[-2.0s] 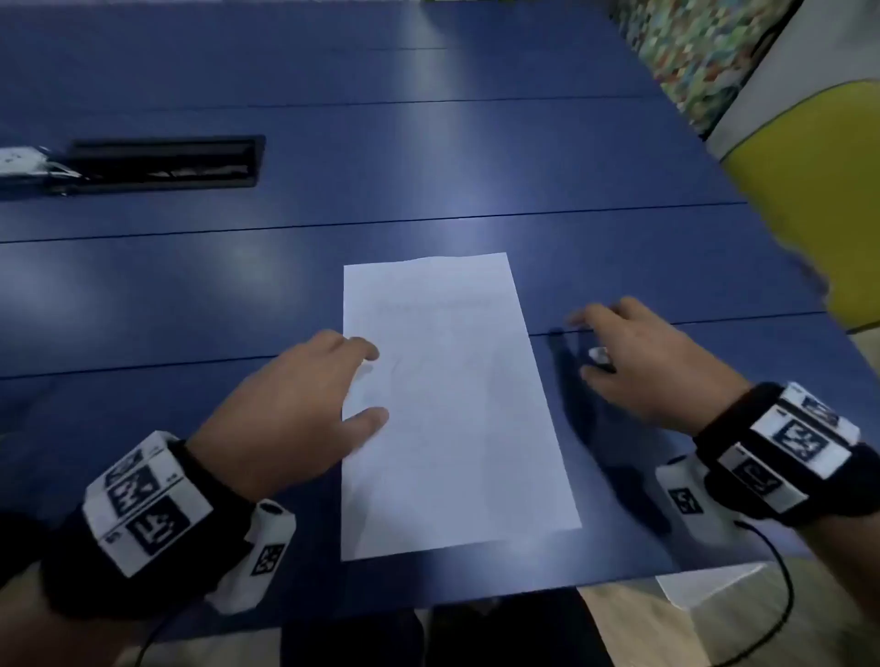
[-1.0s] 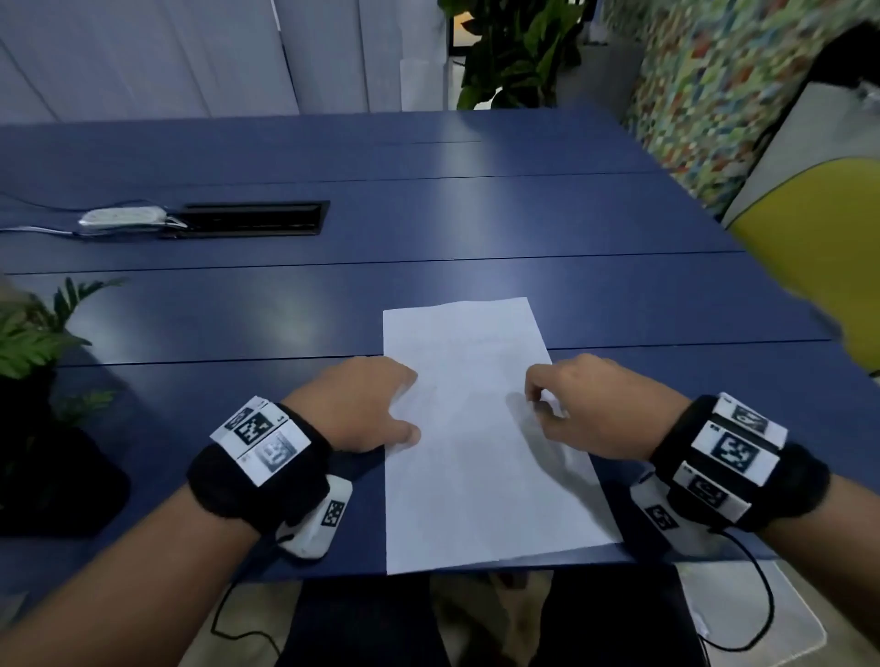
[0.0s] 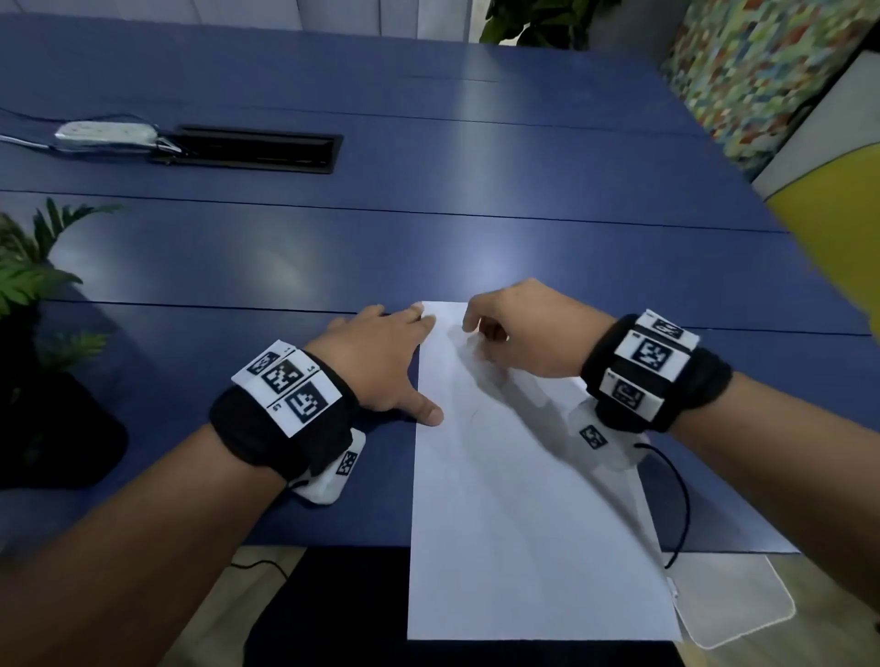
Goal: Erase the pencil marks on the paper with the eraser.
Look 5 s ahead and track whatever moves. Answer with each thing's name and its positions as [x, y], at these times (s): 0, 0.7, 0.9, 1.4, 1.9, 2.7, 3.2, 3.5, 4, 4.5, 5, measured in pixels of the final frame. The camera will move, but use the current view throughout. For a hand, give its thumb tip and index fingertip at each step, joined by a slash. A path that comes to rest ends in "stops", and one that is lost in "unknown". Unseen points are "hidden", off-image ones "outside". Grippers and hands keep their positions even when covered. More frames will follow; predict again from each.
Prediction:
small white eraser: [541, 366] [466, 328] [467, 329] [471, 332] [475, 335] hidden hidden hidden hidden [484, 341] [495, 343]
right hand: [485, 340]/[471, 333] [471, 326]/[459, 326] [463, 339]/[449, 341] [465, 345]/[447, 346] [485, 332]/[471, 335] [478, 337]/[472, 347] [474, 354]/[465, 362] [476, 353]/[468, 364] [486, 343]/[478, 353] [495, 335]/[488, 343] [500, 345]/[491, 340]

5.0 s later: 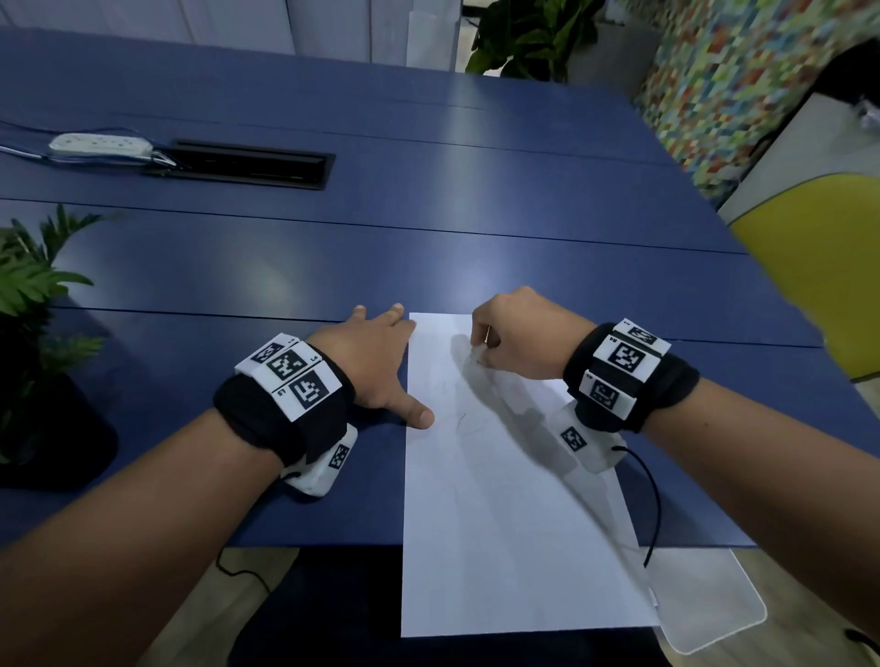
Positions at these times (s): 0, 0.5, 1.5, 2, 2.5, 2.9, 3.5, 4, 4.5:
small white eraser: [480, 351] [486, 350] [499, 349] [470, 360] [480, 351] [481, 350] [484, 348] [495, 347] [485, 348]
left hand: [428, 426]/[415, 322] [434, 430]/[427, 319] [449, 433]/[443, 321] [449, 436]/[443, 321] [449, 436]/[444, 322] [448, 437]/[443, 322] [447, 437]/[449, 321] [457, 445]/[452, 322] [459, 444]/[456, 321]
right hand: [484, 353]/[476, 348] [470, 350]/[463, 356] [507, 350]/[500, 349] [477, 359]/[467, 358] [489, 348]/[483, 356] [485, 361]/[477, 370] [493, 345]/[482, 346] [500, 346]/[492, 350] [494, 344]/[484, 347]

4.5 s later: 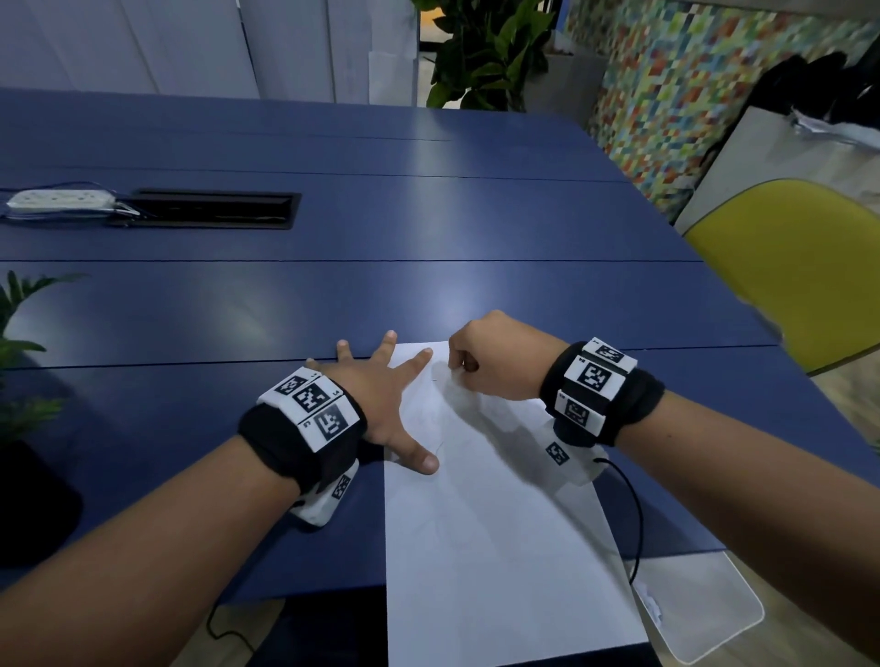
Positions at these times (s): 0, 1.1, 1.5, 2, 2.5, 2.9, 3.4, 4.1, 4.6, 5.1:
white sheet of paper: [487, 492] [487, 492] [487, 492] [487, 492] [479, 489] [468, 498] stops
small white eraser: [457, 374] [464, 384] [468, 388] [461, 398] hidden hidden hidden hidden hidden hidden
left hand: [437, 473]/[427, 350] [436, 474]/[427, 351] [436, 476]/[427, 352] [437, 475]/[427, 350] [451, 458]/[437, 332] [457, 470]/[450, 351] [457, 471]/[449, 349] [460, 469]/[454, 350] stops
right hand: [464, 369]/[455, 373] [475, 379]/[466, 385] [476, 383]/[468, 385] [476, 391]/[470, 398] [525, 417]/[522, 418] [478, 390]/[474, 394] [478, 384]/[472, 389] [482, 383]/[474, 390] [487, 373]/[491, 379] [494, 369]/[492, 382]

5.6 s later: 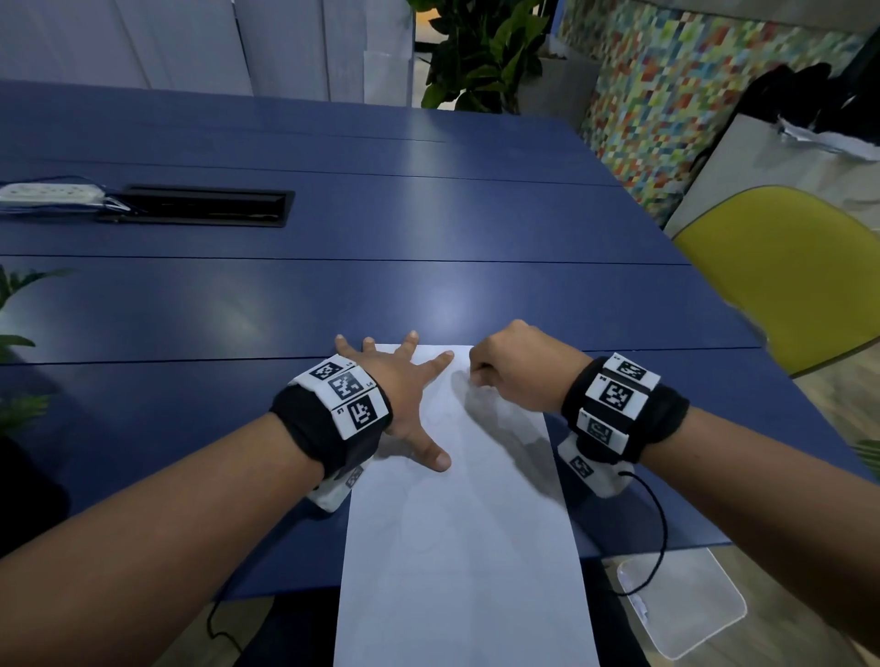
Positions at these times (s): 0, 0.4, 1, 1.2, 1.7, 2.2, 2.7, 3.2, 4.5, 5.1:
right hand: [487, 372]/[481, 386] [490, 385]/[478, 401] [478, 388]/[468, 401] [473, 385]/[468, 398] [491, 356]/[494, 366] [504, 377]/[494, 388] [497, 379]/[491, 392] [496, 377]/[489, 391] [492, 385]/[488, 399] [501, 391]/[499, 404]

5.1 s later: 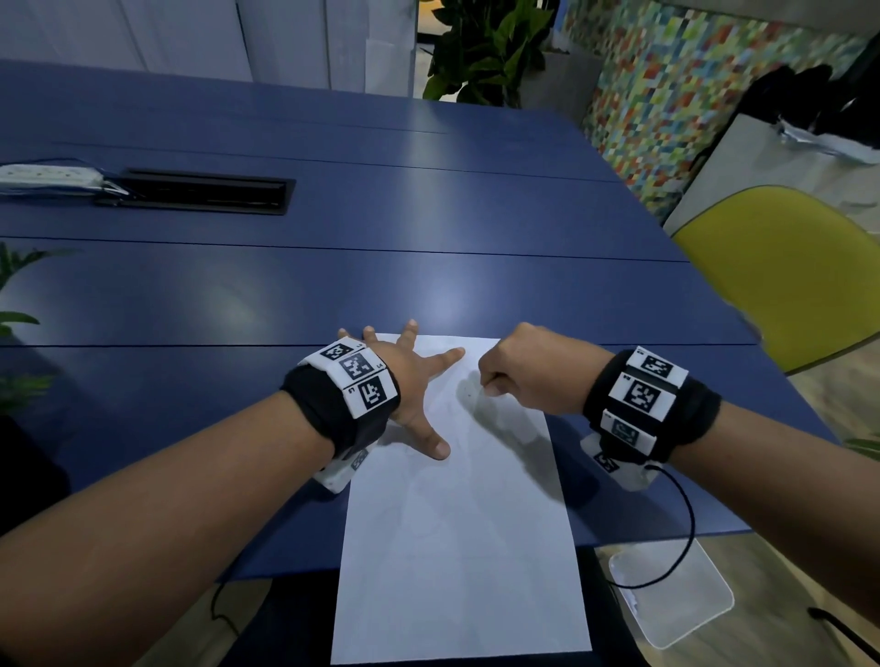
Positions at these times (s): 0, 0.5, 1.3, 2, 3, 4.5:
left hand: [448, 458]/[457, 345] [448, 458]/[458, 346] [471, 464]/[477, 347] [470, 462]/[474, 342] [471, 462]/[472, 341] [470, 462]/[485, 348]

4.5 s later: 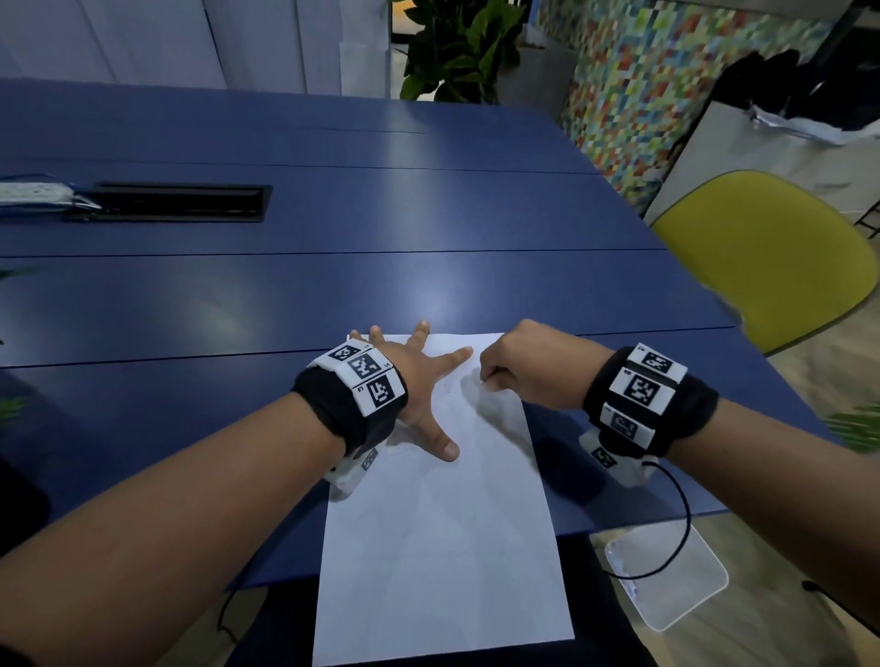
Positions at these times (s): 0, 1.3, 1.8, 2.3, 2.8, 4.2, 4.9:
white sheet of paper: [435, 480] [445, 475] [439, 475] [439, 475] [439, 475] [439, 475] [483, 472]
left hand: [457, 459]/[468, 345] [493, 446]/[479, 345] [498, 454]/[482, 337] [496, 456]/[485, 336] [494, 456]/[485, 335] [450, 425]/[434, 292] [409, 467]/[404, 361]
right hand: [499, 379]/[495, 390] [502, 364]/[504, 369] [508, 361]/[507, 367] [517, 359]/[516, 363] [519, 373]/[517, 378] [533, 362]/[530, 344] [438, 401]/[428, 386]

